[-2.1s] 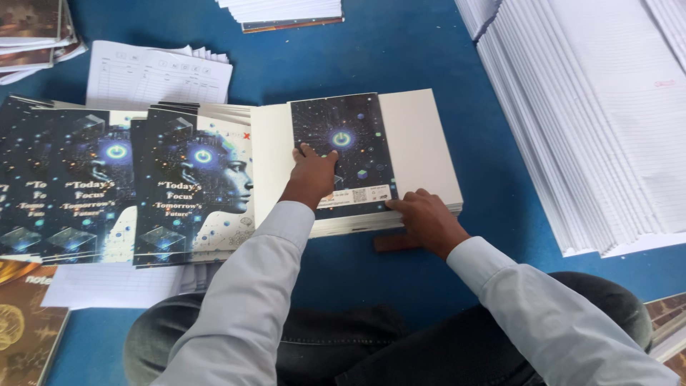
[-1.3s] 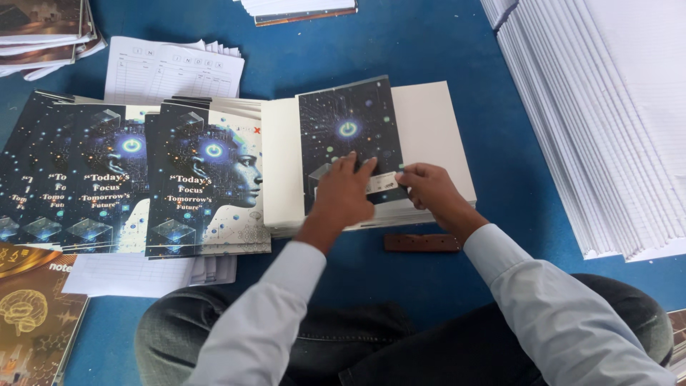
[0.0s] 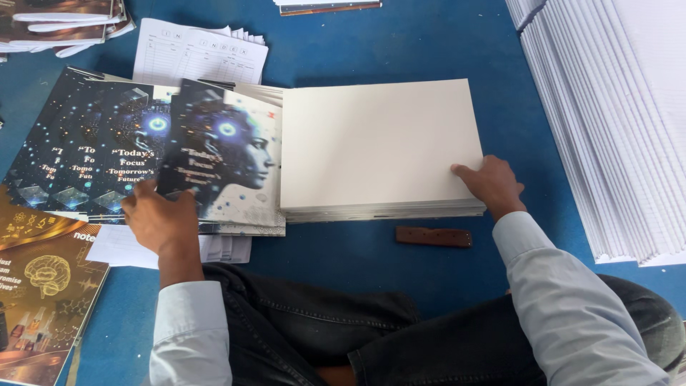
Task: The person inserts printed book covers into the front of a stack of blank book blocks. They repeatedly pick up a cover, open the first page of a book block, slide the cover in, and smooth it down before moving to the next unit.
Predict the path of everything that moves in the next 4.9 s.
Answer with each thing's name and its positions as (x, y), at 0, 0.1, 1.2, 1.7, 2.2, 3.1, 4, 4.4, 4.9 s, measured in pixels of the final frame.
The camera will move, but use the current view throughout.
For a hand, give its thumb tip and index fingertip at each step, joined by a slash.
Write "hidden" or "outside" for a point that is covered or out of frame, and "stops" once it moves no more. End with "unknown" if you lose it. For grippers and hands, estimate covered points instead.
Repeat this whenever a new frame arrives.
printed book cover with robot face: (379, 144) (379, 144) (382, 141) (390, 140) (411, 135) (400, 137) (376, 129) (377, 131) (374, 134)
left hand: (184, 195)/(149, 181) (191, 198)/(154, 183) (296, 175)/(283, 166) (303, 175)/(293, 161) (315, 165)/(310, 165) (331, 163)/(323, 146) (324, 152)/(323, 141) (328, 153)/(321, 146) (330, 157)/(323, 147)
right hand: (454, 169)/(477, 168) (455, 168)/(476, 168) (459, 159)/(482, 168) (486, 149)/(499, 161) (514, 123)/(518, 127) (442, 97)/(427, 86) (374, 148)/(388, 99) (367, 145)/(386, 102) (365, 149)/(384, 108)

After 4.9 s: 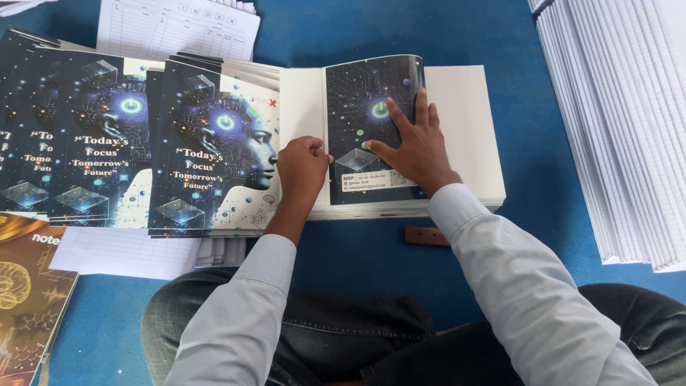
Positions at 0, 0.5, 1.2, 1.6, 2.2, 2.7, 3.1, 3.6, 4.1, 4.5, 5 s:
brown wooden creasing block: (428, 236) (428, 236) (428, 236) (428, 236) (443, 235) (440, 195) (438, 190) (433, 146) (424, 71) (422, 65) (423, 162)
left hand: (329, 155)/(321, 143) (328, 155)/(325, 145) (344, 159)/(345, 153) (364, 181)/(372, 130) (361, 176)/(369, 135) (363, 178)/(372, 131) (361, 177)/(372, 127) (361, 168)/(390, 129) (363, 164)/(387, 131) stops
right hand: (367, 148)/(388, 103) (367, 149)/(388, 105) (371, 144)/(392, 109) (410, 128)/(414, 123) (444, 246)/(439, 227) (442, 207)/(417, 180) (451, 194)/(436, 180) (444, 149)/(430, 137) (434, 73)/(433, 75) (430, 70)/(430, 73) (431, 163)/(425, 159)

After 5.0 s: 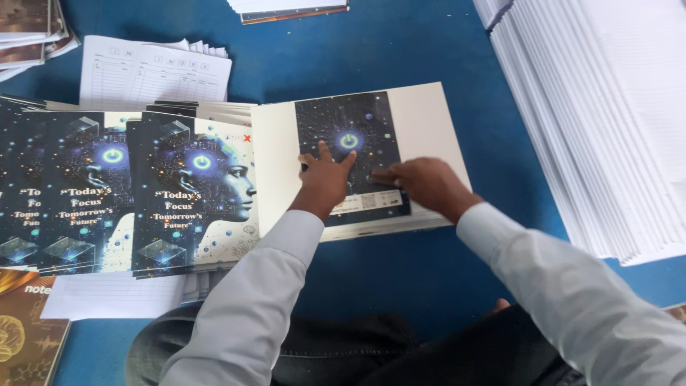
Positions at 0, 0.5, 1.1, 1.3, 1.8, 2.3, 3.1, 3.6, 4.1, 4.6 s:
printed book cover with robot face: (350, 157) (350, 157) (350, 157) (352, 151) (325, 126) (226, 147) (193, 182) stops
brown wooden creasing block: (393, 178) (401, 227) (414, 237) stops
left hand: (334, 183)/(354, 153) (333, 184)/(355, 153) (334, 196)/(340, 157) (343, 186)/(345, 159) (360, 142)/(332, 107) (169, 157)/(160, 119) (160, 209)/(142, 181) (266, 188)/(249, 179) (265, 185)/(244, 179) (307, 190)/(261, 175)
right hand: (400, 179)/(395, 175) (406, 232)/(398, 223) (395, 198)/(412, 180) (397, 192)/(399, 182) (392, 190)/(375, 162) (394, 183)/(399, 164) (427, 181)/(455, 172) (429, 175)/(457, 170) (430, 171)/(457, 168) (434, 167)/(460, 167)

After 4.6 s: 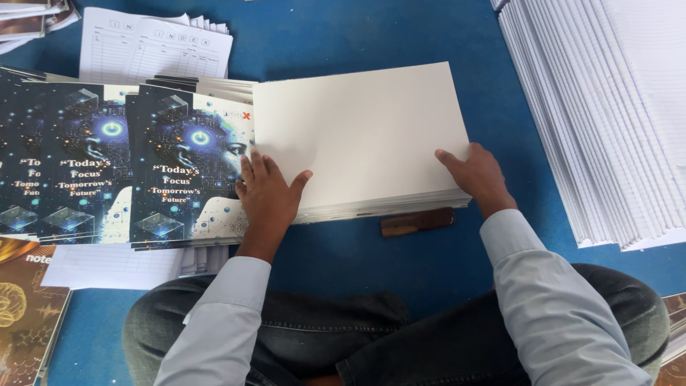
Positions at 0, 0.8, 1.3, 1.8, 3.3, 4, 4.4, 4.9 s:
printed book cover with robot face: (360, 136) (378, 131) (389, 129) (367, 122) (353, 134) stops
left hand: (308, 172)/(262, 155) (271, 160)/(260, 155) (296, 163)/(289, 156) (303, 164)/(296, 156) (307, 164)/(298, 157) (304, 161)/(301, 157) (301, 160)/(303, 135) (330, 167)/(323, 152)
right hand: (438, 153)/(464, 154) (492, 132)/(493, 129) (487, 99)/(475, 95) (387, 137)/(369, 126) (358, 140)/(349, 119) (354, 143)/(346, 122) (354, 143)/(347, 121) (361, 141)/(354, 122)

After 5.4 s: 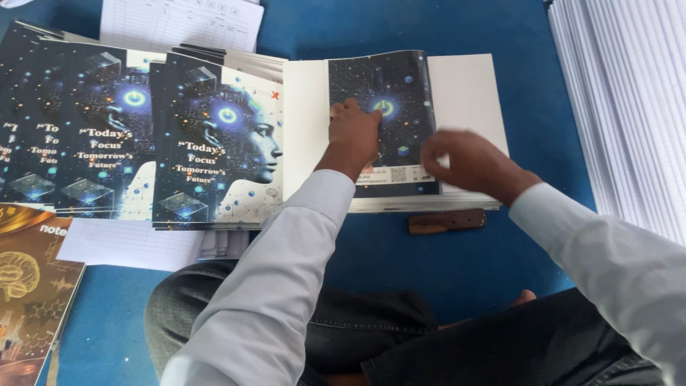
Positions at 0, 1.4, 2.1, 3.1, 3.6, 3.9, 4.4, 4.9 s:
brown wooden creasing block: (446, 222) (439, 184) (429, 130) (421, 46) (425, 101) (424, 163) (428, 194) (434, 222)
left hand: (366, 154)/(379, 111) (367, 167)/(376, 116) (361, 169)/(375, 111) stops
right hand: (426, 164)/(425, 163) (456, 186)/(435, 168) (447, 145)/(434, 126) (433, 60)/(433, 61) (439, 107)/(432, 104) (440, 162)/(425, 159) (449, 192)/(430, 190) (439, 180)/(445, 157)

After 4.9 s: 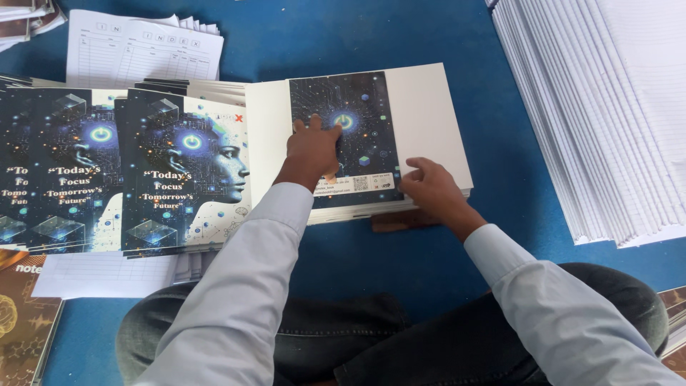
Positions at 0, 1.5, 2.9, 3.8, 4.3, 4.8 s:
printed book cover with robot face: (345, 137) (170, 131) (174, 150) outside (8, 182) (21, 189)
left hand: (329, 180)/(340, 127) (112, 174)/(108, 134) (153, 182)/(131, 175) outside outside (228, 178)/(217, 167)
right hand: (405, 185)/(410, 162) (394, 157)/(383, 170) (393, 176)/(397, 168) (404, 183)/(407, 176) (405, 186)/(408, 178) (426, 174)/(437, 160)

